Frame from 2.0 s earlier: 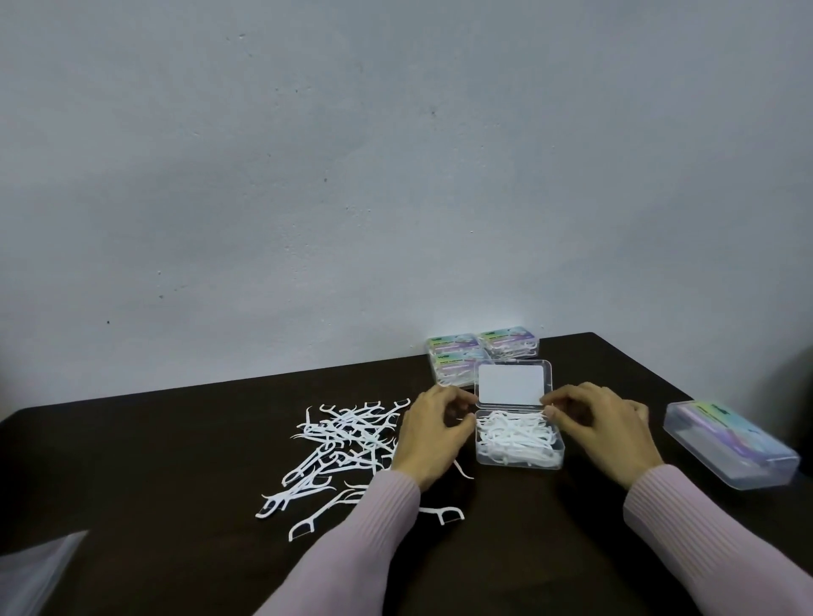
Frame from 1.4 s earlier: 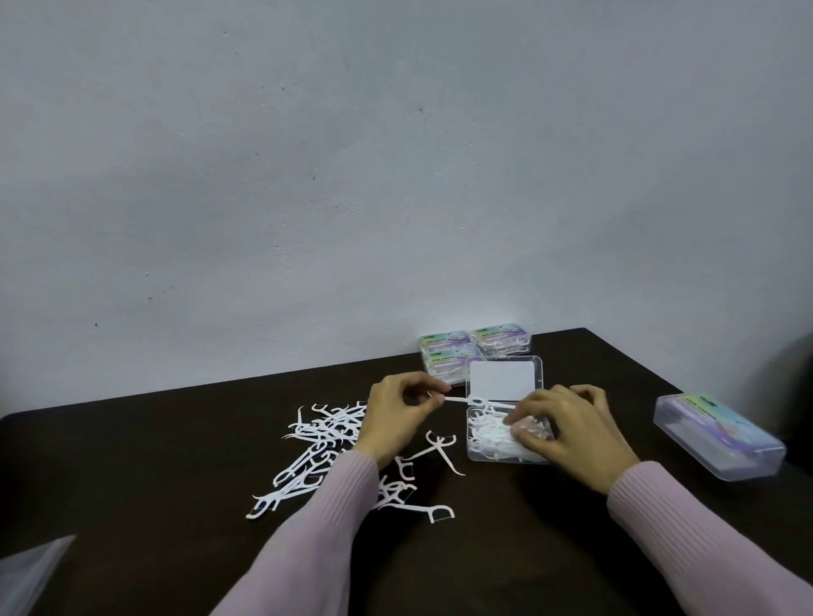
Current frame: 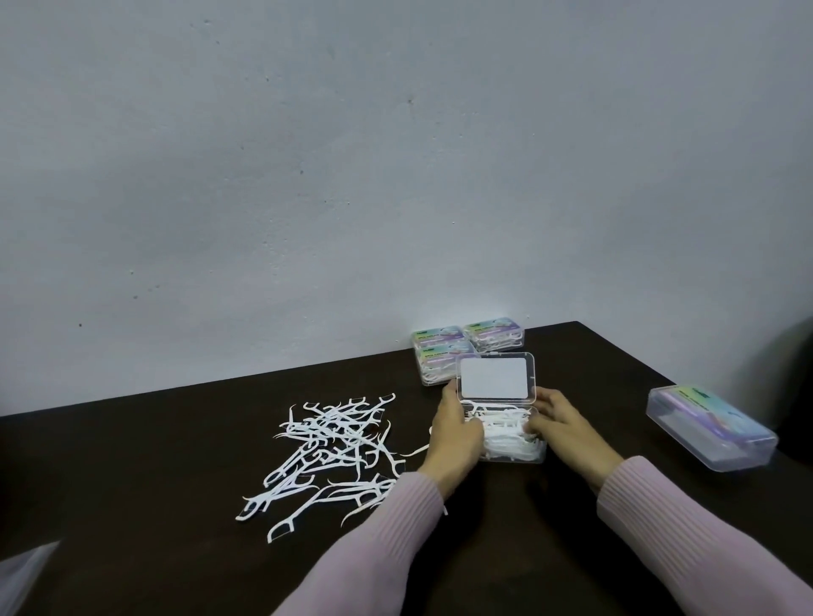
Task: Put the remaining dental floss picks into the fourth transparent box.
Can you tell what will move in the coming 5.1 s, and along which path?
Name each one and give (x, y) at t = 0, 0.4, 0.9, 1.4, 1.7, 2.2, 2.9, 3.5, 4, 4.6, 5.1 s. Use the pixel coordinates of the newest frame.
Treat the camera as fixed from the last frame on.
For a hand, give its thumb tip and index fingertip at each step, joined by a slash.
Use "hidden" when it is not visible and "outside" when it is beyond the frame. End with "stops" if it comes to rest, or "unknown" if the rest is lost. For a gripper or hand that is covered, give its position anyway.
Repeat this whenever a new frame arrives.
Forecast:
small bunch of white floss picks: hidden hidden hidden hidden hidden hidden hidden hidden hidden (299, 504) (353, 499)
white floss pick: hidden hidden hidden hidden hidden hidden hidden hidden hidden (403, 482) (387, 488)
left hand: (477, 427)/(468, 379) (469, 429)/(474, 378) (473, 423)/(469, 377) (467, 409)/(471, 378) (499, 420)/(469, 376) (449, 397)/(452, 386) (469, 398)/(472, 399) (429, 426)/(444, 425) (305, 517)/(310, 481) (314, 511)/(315, 481) (349, 507)/(351, 492)
right hand: (521, 427)/(520, 390) (511, 435)/(520, 388) (519, 418)/(518, 388) (506, 426)/(518, 388) (508, 409)/(531, 366) (488, 436)/(487, 428) (494, 426)/(494, 423) (473, 427)/(466, 423) (384, 491)/(385, 444) (386, 485)/(387, 463) (397, 467)/(399, 457)

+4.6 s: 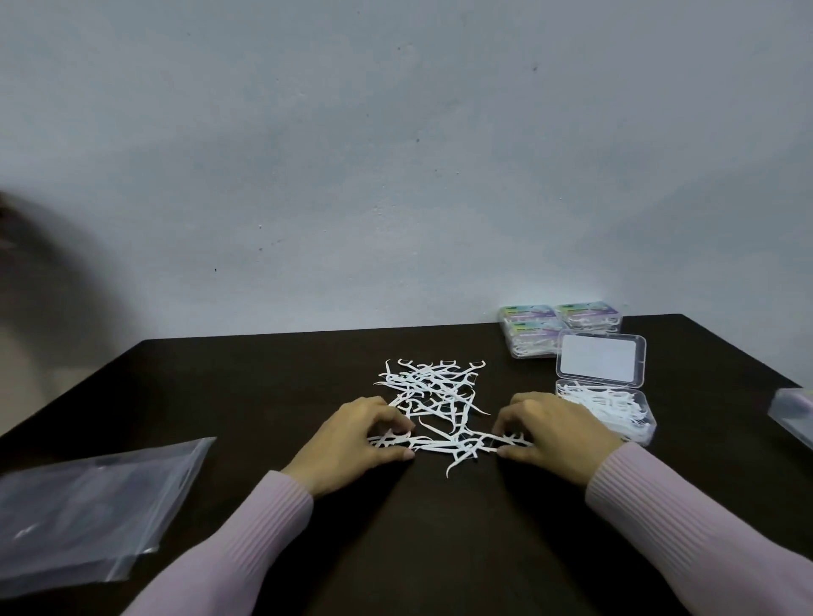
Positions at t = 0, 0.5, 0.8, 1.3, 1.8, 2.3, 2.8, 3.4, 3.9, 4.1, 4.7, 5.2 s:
clear plastic floss box: (603, 399) (603, 399) (603, 399) (603, 399) (603, 399) (603, 399) (603, 399) (603, 399) (600, 387) (604, 389) (600, 389) (613, 371)
small bunch of white floss picks: (404, 442) (453, 446) (446, 444) (481, 371) (592, 357) (607, 359) (607, 398) hidden hidden hidden hidden hidden
white floss pick: (500, 439) (482, 443) (481, 442) (537, 374) (612, 385) (618, 387) hidden hidden hidden hidden hidden hidden
left hand: (419, 450)/(417, 425) (450, 452)/(450, 441) (438, 439)/(450, 436) (474, 380)/(477, 377) (588, 369)/(591, 358) (611, 366)/(613, 356) (618, 397)/(615, 386) (552, 370)/(553, 360) (551, 349)/(566, 350) (564, 352)/(571, 360) (574, 381)/(567, 360) (584, 378)/(574, 343)
right hand: (486, 438)/(484, 421) (494, 426)/(493, 418) (494, 424)/(493, 410) (542, 381)/(541, 378) (594, 390)/(595, 382) (619, 392)/(613, 382) (644, 379)/(635, 374) (636, 392)/(634, 381) (641, 358)/(621, 352) (634, 356)/(620, 361) (626, 387)/(619, 362) (609, 386)/(634, 343)

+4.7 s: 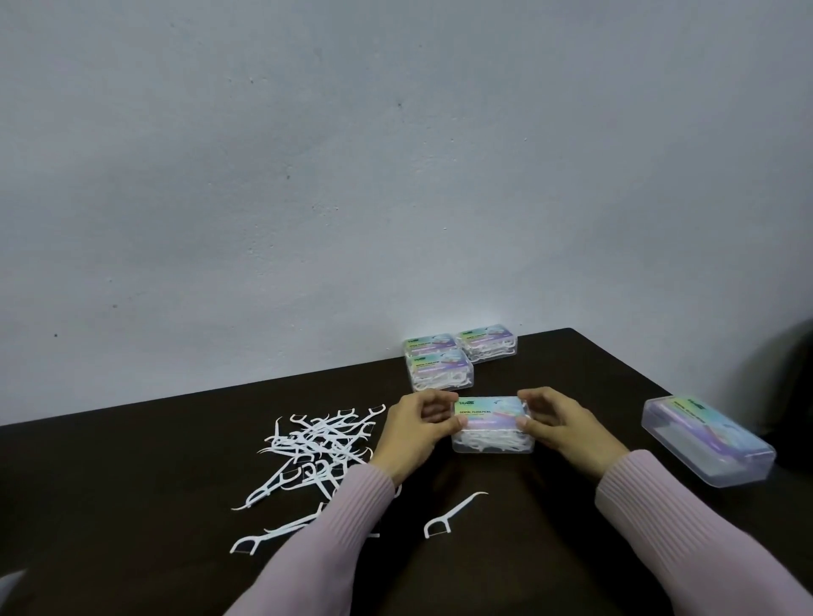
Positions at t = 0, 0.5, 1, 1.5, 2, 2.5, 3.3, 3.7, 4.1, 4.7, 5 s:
clear plastic floss box: (492, 424) (502, 402) (512, 363) (498, 360) stops
clear plastic floss box: (709, 439) (709, 439) (709, 439) (709, 439) (709, 439) (694, 432) (457, 439) (427, 431) (444, 431) stops
pile of white floss picks: (318, 453) (318, 453) (318, 453) (318, 453) (318, 453) (318, 453) (318, 453) (282, 468) (284, 484) (263, 488) (234, 527)
left hand: (467, 418)/(461, 395) (477, 412)/(468, 375) (460, 378)/(461, 349) (466, 380)/(466, 351) (593, 386)/(601, 368) (673, 411)/(664, 392) (426, 453)/(410, 405) (351, 460)/(354, 423) (272, 442)/(283, 422) (283, 412)/(295, 406) (270, 436)/(296, 439)
right hand: (516, 418)/(510, 390) (500, 419)/(522, 368) (513, 374)/(534, 337) (505, 371)/(520, 333) (614, 394)/(613, 366) (687, 454)/(723, 408) (458, 463)/(472, 408) (429, 449)/(446, 398) (341, 446)/(352, 410) (301, 425)/(308, 413) (305, 452)/(292, 456)

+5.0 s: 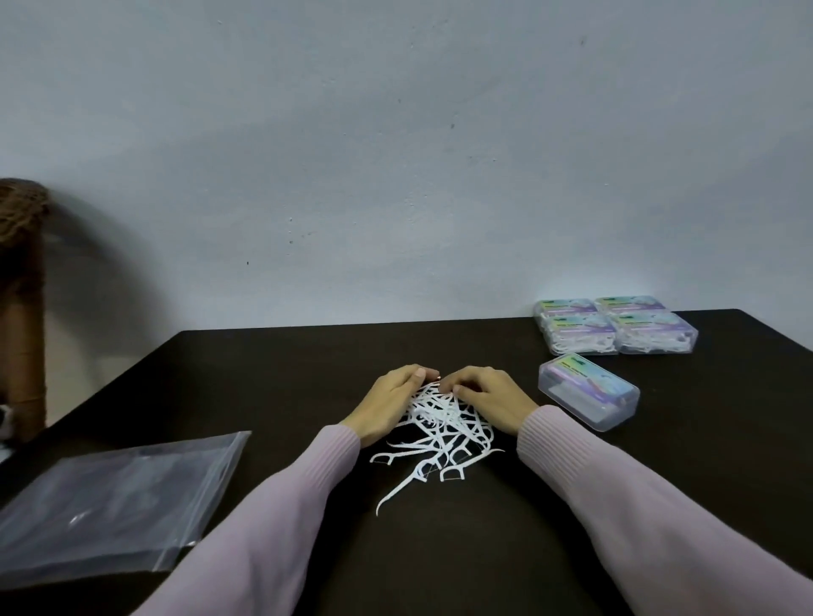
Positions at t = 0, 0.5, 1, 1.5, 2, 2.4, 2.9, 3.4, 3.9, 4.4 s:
clear plastic floss box: (588, 391) (588, 391) (593, 387) (589, 390) (578, 386) (573, 393) stops
pile of white floss picks: (440, 424) (468, 442) (468, 442) (468, 442) (468, 442) (468, 442) (468, 442) (419, 446) (417, 438) (429, 436)
small bunch of white floss picks: hidden hidden hidden hidden hidden hidden hidden hidden (439, 431) (463, 387)
left hand: (422, 367)/(440, 375) (457, 371)/(474, 363) (549, 389)/(582, 350) (568, 399)/(558, 393) (555, 357)/(553, 354) (534, 347)/(539, 314) (481, 439)/(459, 363) (426, 471)/(410, 390) (408, 437)/(412, 420) (406, 394)/(411, 385)
right hand: (451, 386)/(437, 388) (526, 380)/(505, 379) (579, 424)/(590, 358) (582, 415)/(589, 347) (586, 417)/(604, 370) (586, 447)/(589, 364) (515, 448)/(503, 384) (441, 455)/(429, 395) (451, 417)/(440, 414) (481, 394)/(476, 383)

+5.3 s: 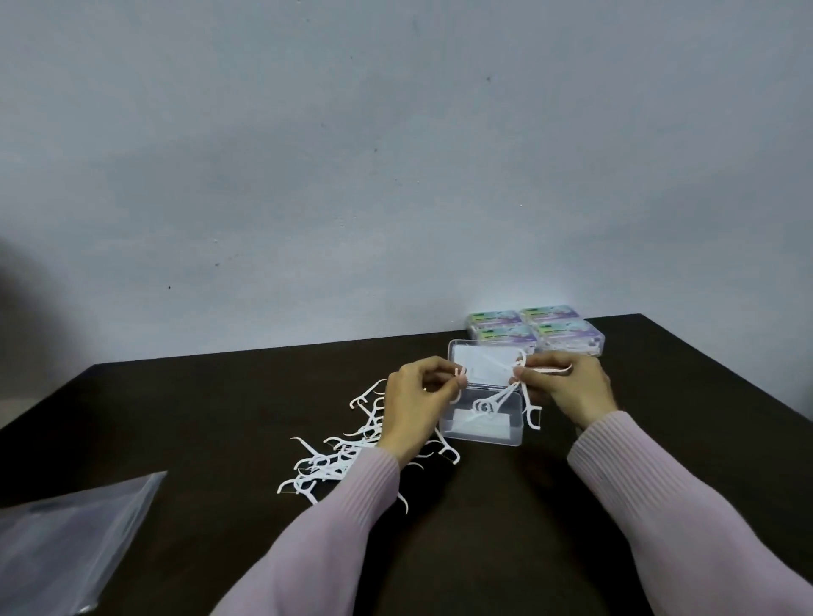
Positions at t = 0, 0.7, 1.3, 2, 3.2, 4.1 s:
pile of white floss picks: (349, 455) (349, 455) (349, 455) (349, 455) (349, 455) (331, 466)
small bunch of white floss picks: (511, 391) (506, 396) (511, 394) (497, 388) (451, 425) (451, 425)
left hand: (465, 377)/(464, 373) (497, 401)/(490, 387) (492, 394)/(486, 390) (455, 377)/(455, 372) (419, 397)/(425, 390) (333, 490)/(347, 439)
right hand: (514, 372)/(519, 358) (512, 387)/(513, 370) (500, 387)/(504, 371) (495, 376)/(503, 345) (464, 410)/(448, 411) (379, 458)/(376, 429)

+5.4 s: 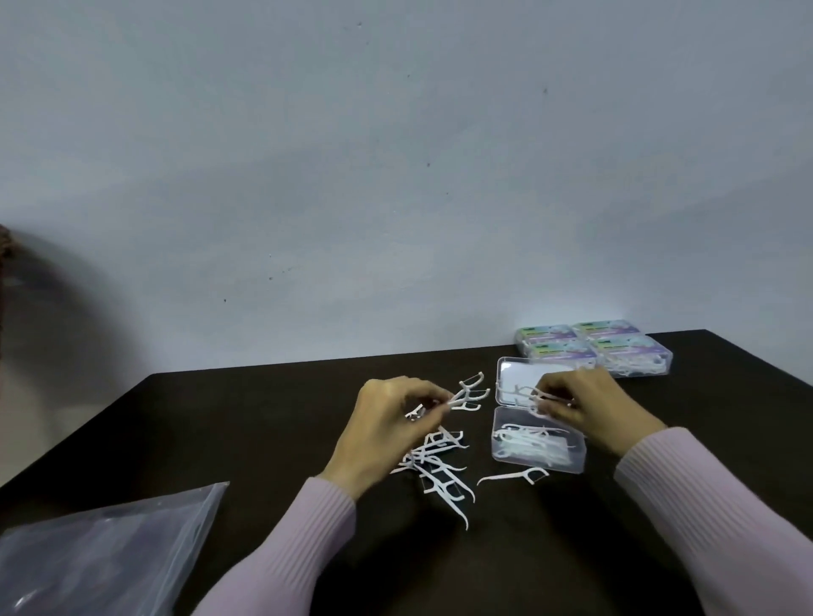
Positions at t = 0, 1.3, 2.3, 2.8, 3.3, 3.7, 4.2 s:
small bunch of white floss picks: (539, 398) (547, 428) (544, 411) hidden hidden hidden hidden
left hand: (450, 405)/(453, 394) (532, 429)/(538, 402) (529, 410)/(527, 407) (431, 432)/(440, 423) (386, 474)/(395, 467) (412, 449)/(420, 443) (410, 416)/(422, 377)
right hand: (534, 402)/(527, 395) (562, 420)/(562, 411) (571, 411)/(563, 398) (506, 450)/(497, 440) (503, 459)/(496, 450) (459, 437)/(459, 430) (455, 415)/(438, 408)

